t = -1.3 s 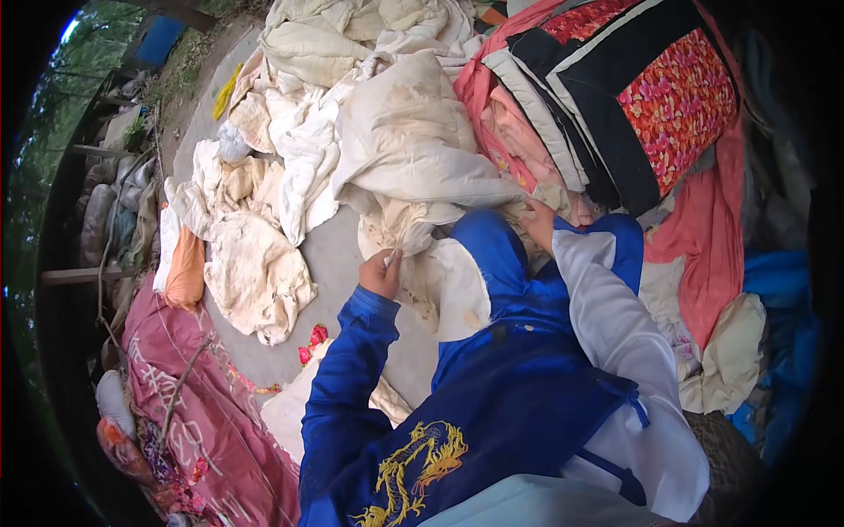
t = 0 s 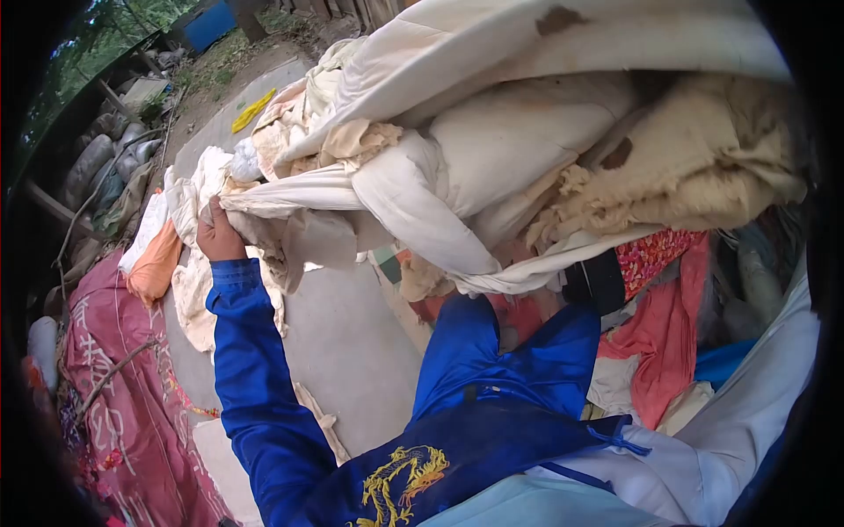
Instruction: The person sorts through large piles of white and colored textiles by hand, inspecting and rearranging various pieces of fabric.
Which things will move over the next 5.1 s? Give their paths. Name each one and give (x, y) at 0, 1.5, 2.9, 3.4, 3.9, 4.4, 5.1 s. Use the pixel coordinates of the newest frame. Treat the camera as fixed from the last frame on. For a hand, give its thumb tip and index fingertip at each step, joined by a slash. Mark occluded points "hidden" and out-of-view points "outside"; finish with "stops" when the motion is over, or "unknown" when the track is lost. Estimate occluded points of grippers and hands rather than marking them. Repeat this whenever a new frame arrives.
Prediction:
stained cream quilt: (527, 138) (542, 161) hidden (548, 219) (607, 211) (559, 266) (474, 265)
left hand: (217, 201)/(231, 200) (388, 277)/(387, 281) unknown
right hand: (798, 181)/(802, 171) (699, 41)/(714, 43) unknown

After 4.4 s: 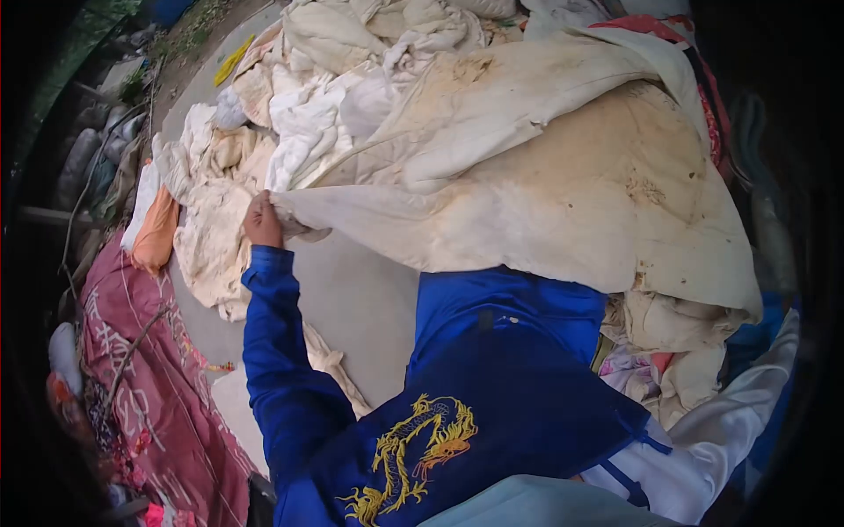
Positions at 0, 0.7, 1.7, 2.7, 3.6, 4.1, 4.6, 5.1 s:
stained cream quilt: (561, 178) (456, 173) (485, 158) (503, 149) (517, 160) (520, 155) (535, 160) (539, 156)
left hand: (261, 193)/(271, 193) (286, 249)/(296, 247) (322, 249)/(316, 250) (365, 209)/(371, 201) (350, 230)/(363, 218) (411, 245)/(422, 256) (414, 239)/(429, 255) (389, 230)/(415, 242)
right hand: (798, 271)/(800, 268) (338, 258)/(343, 249) (406, 183)/(398, 185) (450, 143)/(433, 151) (451, 213)/(453, 233) (478, 189)/(478, 205) (460, 240)/(474, 252) (489, 174)/(489, 190)

